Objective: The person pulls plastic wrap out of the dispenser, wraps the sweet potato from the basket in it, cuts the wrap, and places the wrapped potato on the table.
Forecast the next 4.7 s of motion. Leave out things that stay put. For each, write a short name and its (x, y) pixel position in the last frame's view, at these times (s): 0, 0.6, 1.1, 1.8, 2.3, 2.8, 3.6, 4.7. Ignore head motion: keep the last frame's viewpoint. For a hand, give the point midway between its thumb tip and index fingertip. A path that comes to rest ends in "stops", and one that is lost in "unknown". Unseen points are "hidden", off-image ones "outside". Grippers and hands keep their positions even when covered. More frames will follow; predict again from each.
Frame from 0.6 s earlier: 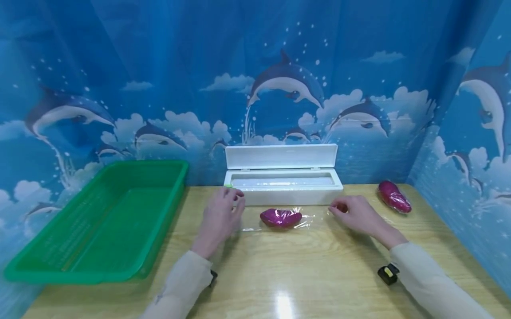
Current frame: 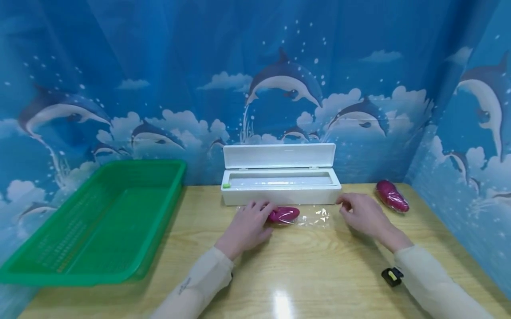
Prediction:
sheet of clear plastic wrap: (292, 215) (281, 210) (282, 210) (280, 207) (281, 210) (279, 213) (267, 210) (267, 210)
left hand: (274, 218) (271, 213) (272, 212) (267, 209) (263, 204) (231, 183) stops
right hand: (336, 209) (290, 215) (287, 212) (286, 208) (296, 206) (293, 201) (242, 180) (234, 186)

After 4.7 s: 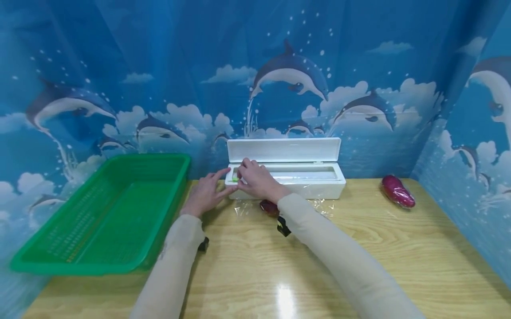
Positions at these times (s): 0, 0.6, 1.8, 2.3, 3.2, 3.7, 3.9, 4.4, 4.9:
purple sweet potato: (271, 207) (271, 207) (271, 207) (271, 207) (271, 207) (271, 207) (271, 207) (271, 207) (287, 210)
sheet of clear plastic wrap: (258, 206) (258, 206) (258, 206) (258, 206) (258, 206) (258, 206) (258, 206) (290, 208) (301, 210)
green slide cutter: (236, 179) (254, 179) (280, 180) (304, 179) (340, 178) stops
left hand: (233, 178) (232, 178) (240, 184) (240, 184) (240, 184) (241, 184) (240, 186) (234, 211) (271, 201)
right hand: (238, 181) (255, 181) (279, 183) (303, 182) (338, 183) (323, 185) (324, 189) (328, 221) (323, 206)

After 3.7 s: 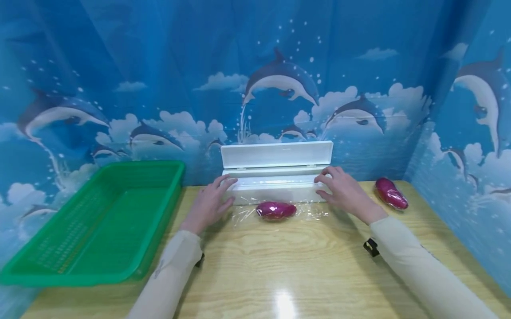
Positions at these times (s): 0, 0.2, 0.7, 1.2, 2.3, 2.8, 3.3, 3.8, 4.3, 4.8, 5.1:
purple sweet potato: (276, 210) (276, 210) (276, 210) (278, 214) (277, 215) (273, 216) (267, 229) (272, 230) (276, 229) stops
sheet of clear plastic wrap: (280, 209) (280, 209) (278, 215) (288, 215) (281, 214) (269, 219) (269, 229) (273, 230) (276, 229) stops
left hand: (235, 189) (234, 191) (228, 216) (265, 205) (265, 206) (242, 219) (256, 211) (260, 224) (265, 220) (268, 228) (269, 225)
right hand: (316, 188) (317, 192) (322, 225) (317, 209) (290, 216) (282, 213) (276, 228) (280, 229) (284, 222) (284, 229) (283, 231)

